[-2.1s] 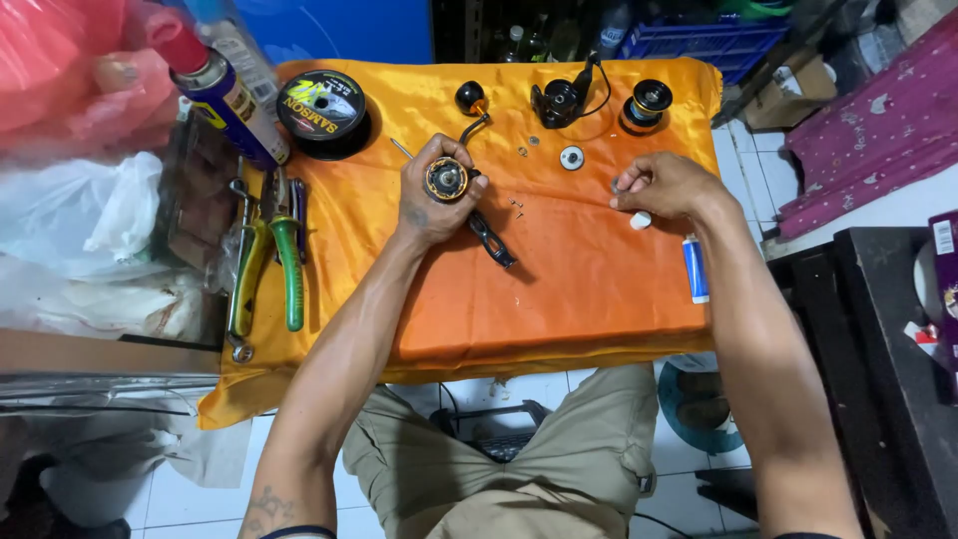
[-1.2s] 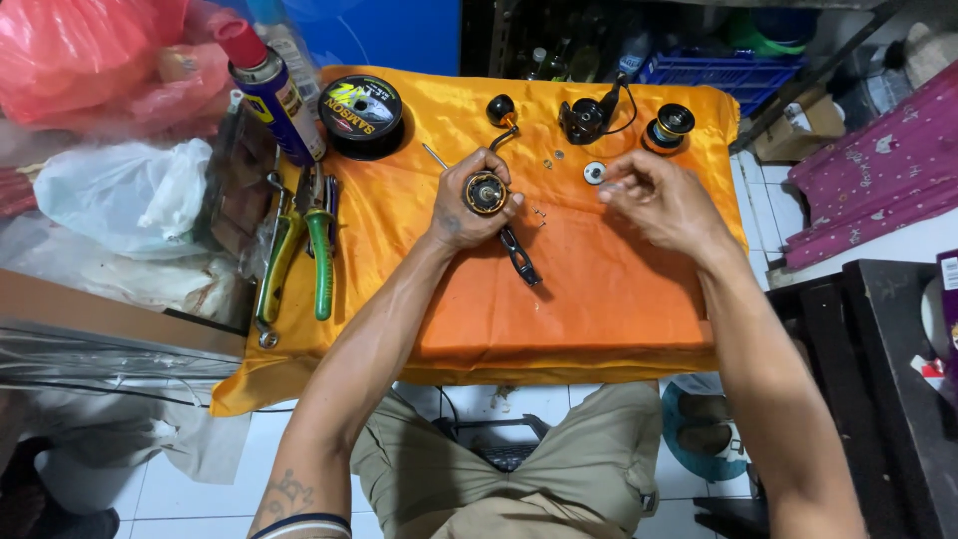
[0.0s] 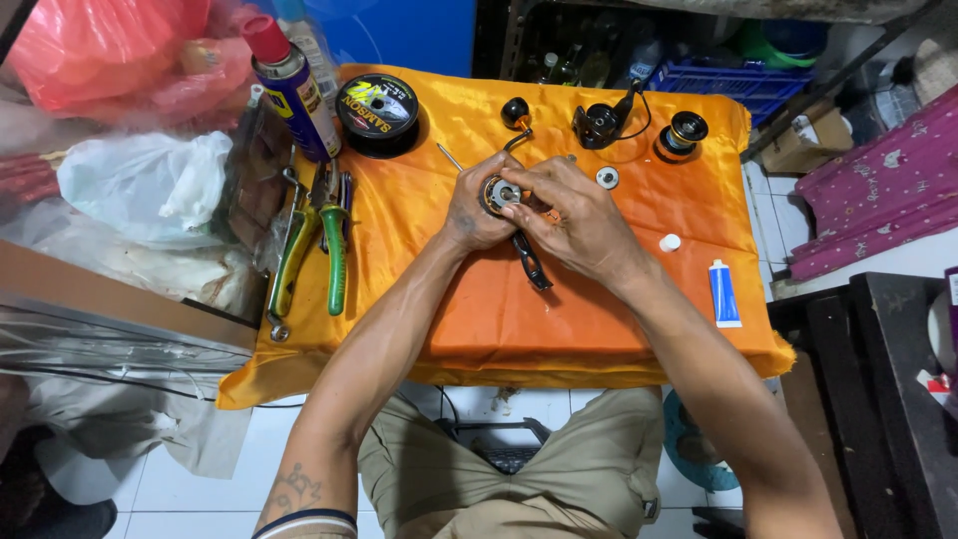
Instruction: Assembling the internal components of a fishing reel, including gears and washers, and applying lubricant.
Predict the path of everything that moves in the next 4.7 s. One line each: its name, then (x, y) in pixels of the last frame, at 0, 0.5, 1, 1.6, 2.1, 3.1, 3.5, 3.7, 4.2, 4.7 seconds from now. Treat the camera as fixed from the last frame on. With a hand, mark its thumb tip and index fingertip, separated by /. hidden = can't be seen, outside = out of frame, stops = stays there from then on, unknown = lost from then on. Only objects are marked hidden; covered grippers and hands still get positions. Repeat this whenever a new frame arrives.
black and gold fishing reel body: (504, 205) (504, 205) (504, 206) (506, 206) (503, 203) (506, 202) (505, 201) (503, 198) (508, 206) (518, 222)
flat gray metal washer plate: (506, 193) (504, 194) (504, 197) (509, 202) (522, 197) (550, 187) (536, 187) (530, 185) (511, 197) (524, 211)
left hand: (536, 204)/(522, 188) (536, 207)/(522, 188) (538, 210)/(523, 186) (542, 212)/(524, 189) (538, 210)/(522, 185) (540, 201)/(526, 182) (540, 203)/(523, 181) (542, 201)/(523, 179) (544, 210)/(527, 185) (554, 228)/(540, 203)
right hand: (511, 203)/(503, 169) (498, 210)/(513, 175) (501, 213)/(515, 175) (509, 220)/(519, 184) (516, 216)/(535, 173) (551, 197)/(552, 177) (541, 200)/(547, 165) (533, 197)/(536, 159) (524, 205)/(522, 178) (526, 222)/(529, 196)

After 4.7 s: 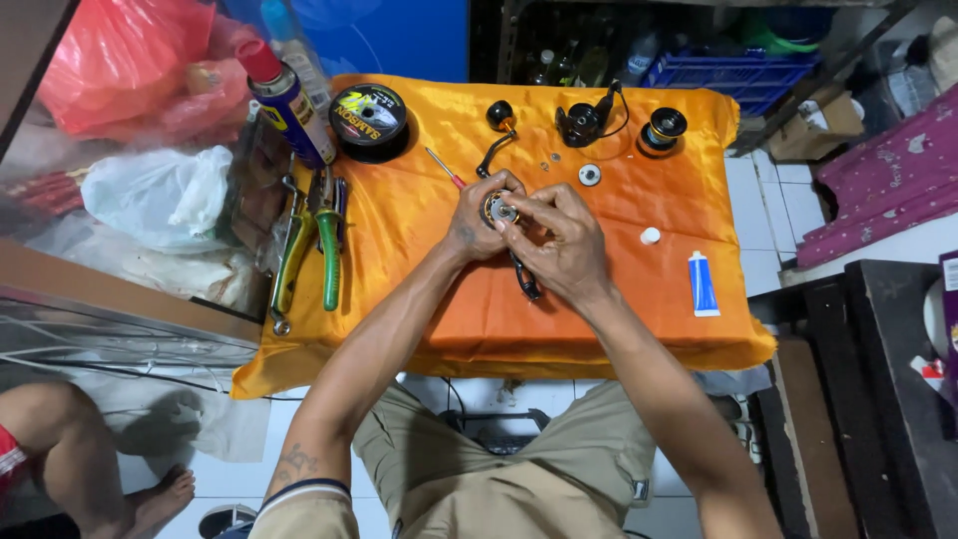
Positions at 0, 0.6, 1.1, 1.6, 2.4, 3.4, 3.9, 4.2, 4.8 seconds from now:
flat gray metal washer plate: (503, 211) (509, 217) (500, 210) (501, 204) (504, 202) (497, 201) (493, 199) stops
right hand: (505, 221)/(506, 197) (507, 234)/(512, 205) (502, 225)/(500, 200) (499, 219)/(503, 190) (505, 215)/(509, 183) (502, 215)/(499, 212) (502, 227)/(489, 214) (500, 230)/(484, 211) (496, 224)/(486, 207)

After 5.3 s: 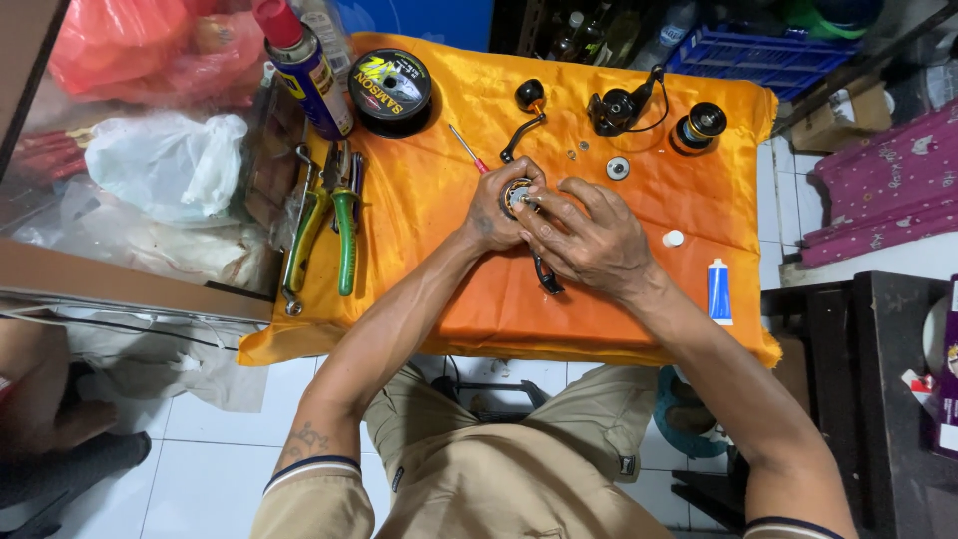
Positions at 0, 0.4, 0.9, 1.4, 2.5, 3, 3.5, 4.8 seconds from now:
black and gold fishing reel body: (519, 205) (521, 205) (522, 204) (519, 206) (517, 207) (517, 206) (518, 205) (557, 263)
flat gray metal washer plate: (521, 196) (521, 195) (523, 194) (520, 197) (517, 197) (522, 204) (523, 200) (581, 264)
left hand: (561, 217)/(543, 189) (557, 210)/(540, 189) (558, 212)/(540, 190) (556, 212)/(540, 191) (558, 222)/(539, 194) (556, 218)/(539, 190) (555, 220)/(541, 189) (571, 279)/(587, 216)
right hand: (526, 229)/(515, 209) (521, 233)/(510, 209) (523, 235)/(519, 212) (518, 240)/(513, 216) (517, 243)/(510, 216) (519, 221)/(541, 205) (530, 218)/(535, 189) (602, 260)/(595, 249)

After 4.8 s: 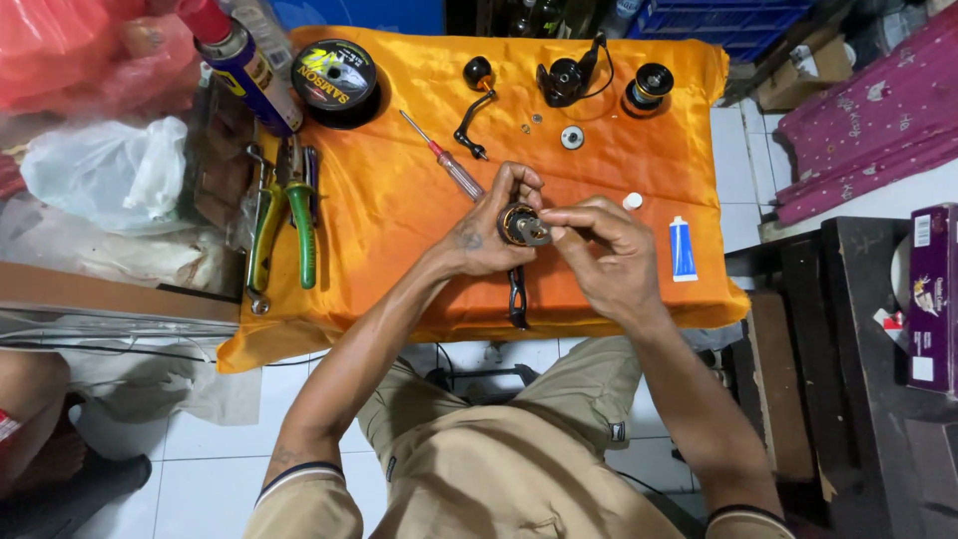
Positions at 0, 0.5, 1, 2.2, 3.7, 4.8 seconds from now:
black and gold fishing reel body: (516, 235) (524, 259) (525, 271) (529, 267) (529, 274) (526, 279)
flat gray metal washer plate: (533, 231) (529, 251) (528, 264) (540, 254) (542, 265) (541, 270)
left hand: (532, 250)/(540, 186) (538, 278)/(552, 213) (553, 289)/(555, 218) (530, 253)/(558, 226) (538, 274)/(557, 249) (525, 268)/(555, 246)
right hand: (553, 225)/(544, 214) (549, 247)/(540, 231) (522, 286)/(534, 247) (538, 272)/(551, 247) (553, 270)/(554, 260) (540, 282)/(550, 265)

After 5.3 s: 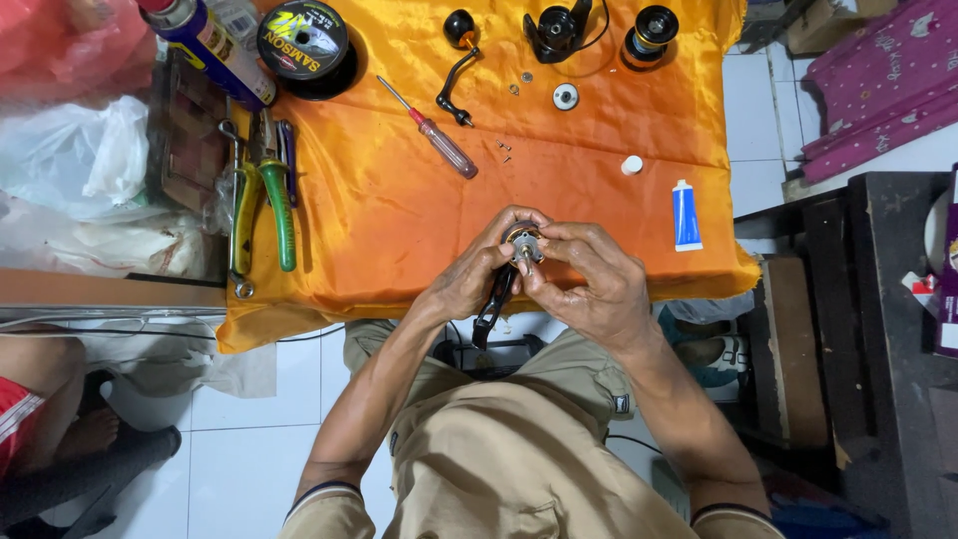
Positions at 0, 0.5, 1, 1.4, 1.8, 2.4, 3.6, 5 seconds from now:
flat gray metal washer plate: (525, 249) (524, 252) (523, 247) (518, 240) (522, 240) (521, 239) (504, 231) (500, 233)
left hand: (513, 249)/(546, 227) (514, 256)/(545, 229) (518, 262)/(543, 217) (513, 258)/(540, 214) (517, 248)/(540, 212) (496, 230)/(534, 206) (481, 211)/(514, 193) (488, 227)/(520, 194)
right hand: (524, 263)/(538, 249) (523, 264)/(530, 245) (521, 267)/(530, 243) (517, 260)/(524, 236) (516, 260)/(530, 234) (520, 252)/(531, 231) (505, 250)/(510, 210) (499, 254)/(501, 220)

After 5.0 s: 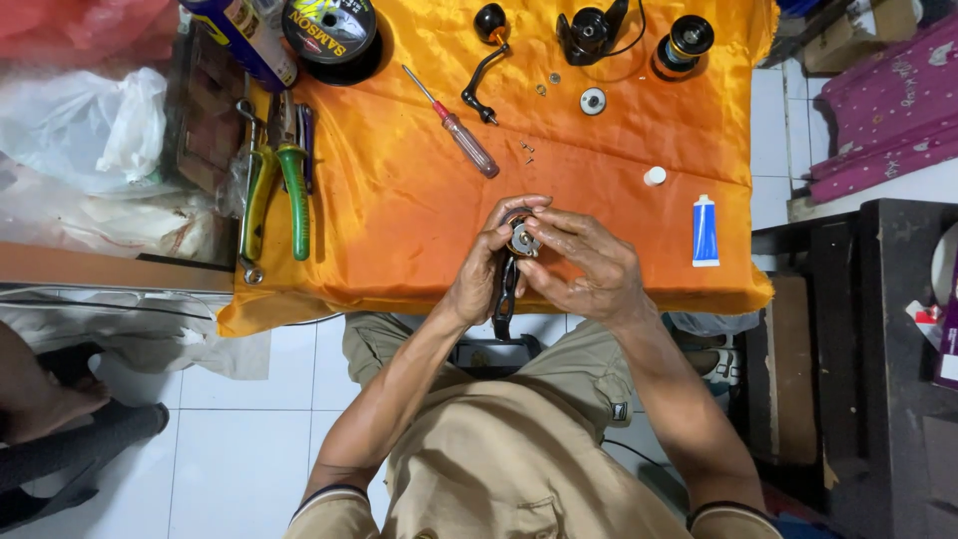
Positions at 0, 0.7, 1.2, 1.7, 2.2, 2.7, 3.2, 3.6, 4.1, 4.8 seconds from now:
black and gold fishing reel body: (516, 252) (513, 249) (513, 250) (513, 251) (512, 258) (510, 259) (529, 264) (531, 200) (514, 211) (508, 203)
flat gray metal washer plate: (524, 238) (523, 235) (523, 235) (525, 238) (525, 242) (520, 247) (545, 254) (544, 195) (521, 209) (515, 199)
left hand: (509, 231)/(542, 198) (516, 233)/(538, 196) (516, 233)/(539, 198) (517, 236)/(535, 206) (518, 237)/(536, 212) (515, 240)/(534, 211) (542, 259)/(567, 224) (546, 198)/(561, 175) (522, 216)/(524, 185) (499, 207)/(509, 170)
right hand: (521, 259)/(527, 226) (515, 253)/(533, 228) (525, 251)/(533, 229) (537, 242)/(542, 225) (534, 244)/(534, 222) (531, 244)/(533, 225) (555, 248)/(552, 221) (549, 196)/(548, 165) (528, 208)/(527, 184) (523, 197)/(522, 176)

